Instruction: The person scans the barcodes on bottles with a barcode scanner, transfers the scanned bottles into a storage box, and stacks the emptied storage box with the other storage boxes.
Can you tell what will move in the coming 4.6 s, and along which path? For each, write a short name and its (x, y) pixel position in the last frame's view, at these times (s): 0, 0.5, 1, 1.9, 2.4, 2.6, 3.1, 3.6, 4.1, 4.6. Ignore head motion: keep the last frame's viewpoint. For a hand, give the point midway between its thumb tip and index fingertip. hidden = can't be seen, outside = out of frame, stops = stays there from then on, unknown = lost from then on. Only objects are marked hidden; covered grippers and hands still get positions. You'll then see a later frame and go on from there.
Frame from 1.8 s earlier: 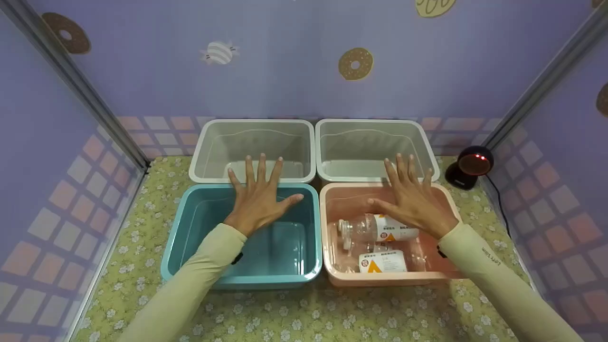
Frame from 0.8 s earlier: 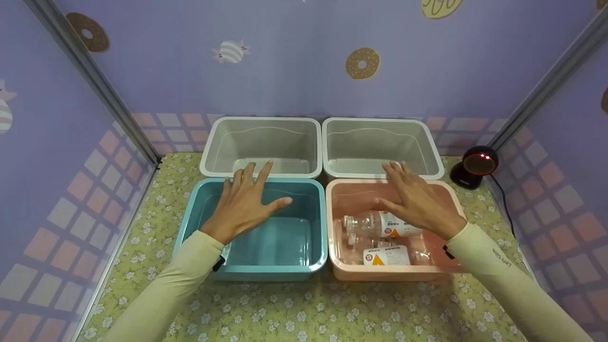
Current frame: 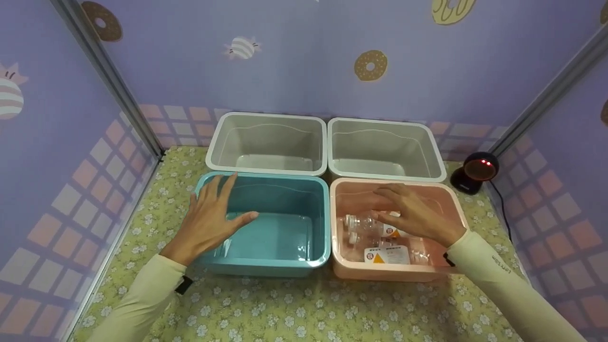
left hand: (243, 189) (224, 204) (211, 218) (197, 231) stops
right hand: (370, 200) (369, 207) (373, 213) (375, 217) (375, 218) (375, 218) (376, 221) (376, 220) (377, 213) (374, 210)

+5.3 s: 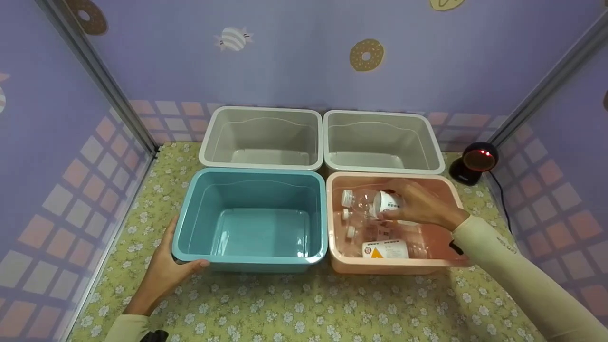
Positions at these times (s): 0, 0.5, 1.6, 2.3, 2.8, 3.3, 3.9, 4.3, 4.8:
clear plastic bottle with white and orange label: (383, 204) (382, 198) (367, 197) (357, 194) (351, 192) (343, 191) (334, 190) (327, 191) (321, 190)
right hand: (371, 199) (374, 194) (356, 195) (350, 190) (345, 189) (333, 188) (328, 186) (320, 186) (314, 186)

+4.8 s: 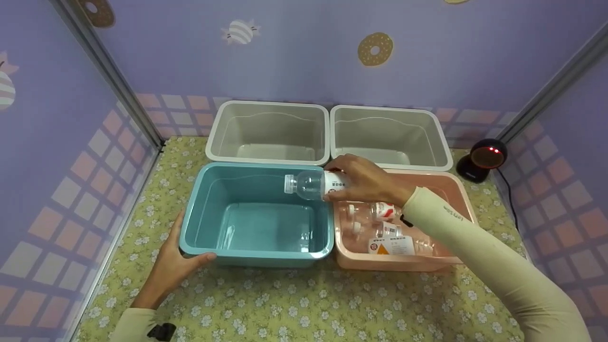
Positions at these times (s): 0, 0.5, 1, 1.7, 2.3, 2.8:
clear plastic bottle with white and orange label: (328, 185) (323, 187) (322, 181) (321, 173) (318, 162) (341, 155)
right hand: (321, 181) (316, 182) (316, 178) (313, 170) (310, 162) (334, 151)

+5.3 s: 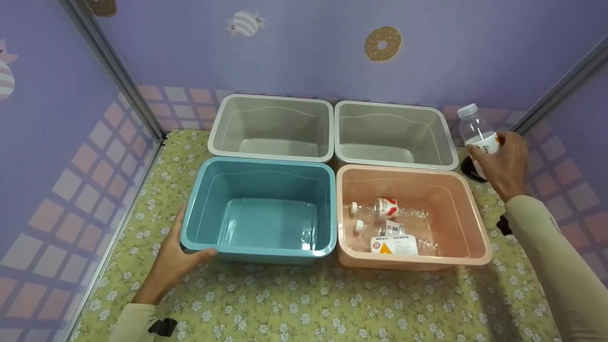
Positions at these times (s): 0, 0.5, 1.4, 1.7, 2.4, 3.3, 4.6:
clear plastic bottle with white and orange label: (480, 141) (473, 134) (440, 130) (428, 129) (410, 135) (400, 145) hidden
right hand: (478, 137) (470, 130) (436, 129) (425, 129) (409, 134) (397, 150) (393, 156)

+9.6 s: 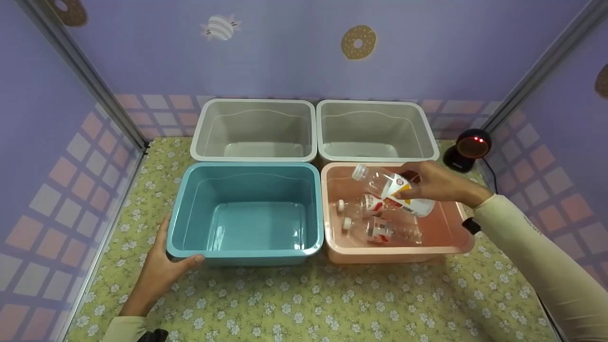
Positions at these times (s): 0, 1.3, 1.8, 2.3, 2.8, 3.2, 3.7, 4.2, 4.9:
clear plastic bottle with white and orange label: (394, 189) (431, 155) (447, 152) (457, 150) (470, 154) (478, 158) (480, 168) (484, 173) (490, 175)
right hand: (388, 184) (428, 152) (443, 149) (457, 148) (470, 150) (474, 157) (472, 167) (476, 175) (479, 174)

